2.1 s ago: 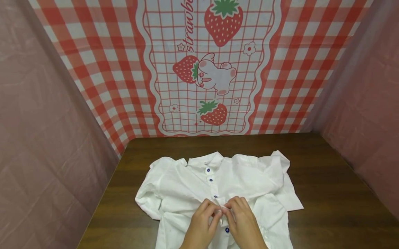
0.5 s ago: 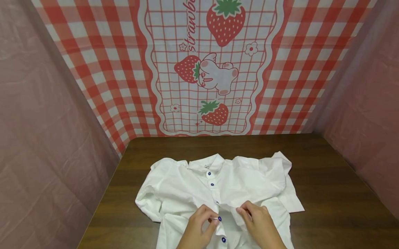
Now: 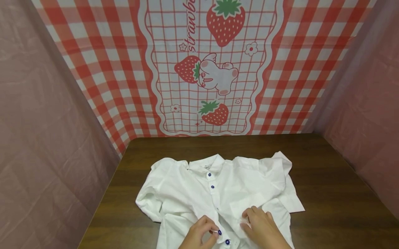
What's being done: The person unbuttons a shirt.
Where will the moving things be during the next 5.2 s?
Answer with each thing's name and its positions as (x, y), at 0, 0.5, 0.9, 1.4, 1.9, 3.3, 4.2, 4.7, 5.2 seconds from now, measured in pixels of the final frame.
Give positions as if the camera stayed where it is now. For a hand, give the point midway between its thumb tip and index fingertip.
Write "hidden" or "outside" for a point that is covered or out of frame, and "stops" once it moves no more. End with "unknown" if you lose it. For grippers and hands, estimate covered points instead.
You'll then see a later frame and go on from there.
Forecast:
left hand: (222, 231) (222, 237) (219, 235) (215, 203) (228, 192) (226, 203) (220, 219) (219, 228) (217, 227)
right hand: (244, 221) (222, 214) (225, 211) (229, 194) (232, 192) (232, 196) (248, 211) (226, 204) (222, 205)

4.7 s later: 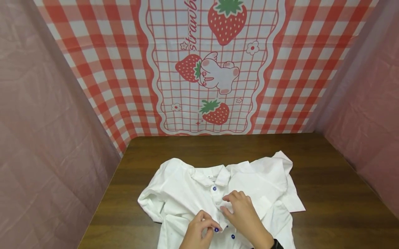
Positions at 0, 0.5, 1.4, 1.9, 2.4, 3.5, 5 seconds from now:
left hand: (220, 227) (217, 226) (228, 188) (231, 192) (232, 195) (231, 198) (223, 218)
right hand: (227, 204) (223, 204) (234, 189) (236, 194) (235, 196) (235, 195) (230, 204)

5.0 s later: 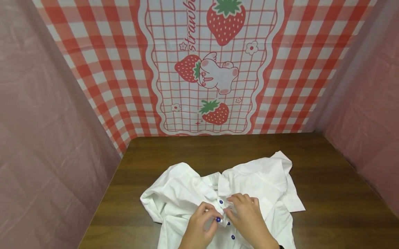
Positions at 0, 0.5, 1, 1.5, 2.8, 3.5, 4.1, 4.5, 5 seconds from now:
left hand: (223, 218) (222, 218) (214, 205) (221, 189) (225, 200) (228, 209) (225, 231) (220, 219) (216, 211)
right hand: (229, 204) (225, 200) (227, 195) (230, 193) (227, 195) (229, 197) (235, 220) (237, 198) (231, 192)

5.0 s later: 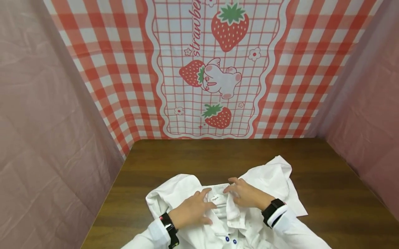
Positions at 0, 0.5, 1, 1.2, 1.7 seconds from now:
white shirt with blue buttons: (224, 214) (226, 214) (224, 200) (225, 194) (224, 196)
left hand: (218, 214) (205, 198) (204, 150) (204, 139) (211, 151)
right hand: (233, 195) (239, 186) (244, 146) (245, 138) (236, 152)

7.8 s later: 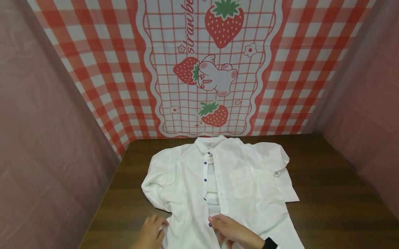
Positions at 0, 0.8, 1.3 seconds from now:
left hand: (172, 228) (173, 196) (210, 182)
right hand: (212, 222) (215, 184) (246, 214)

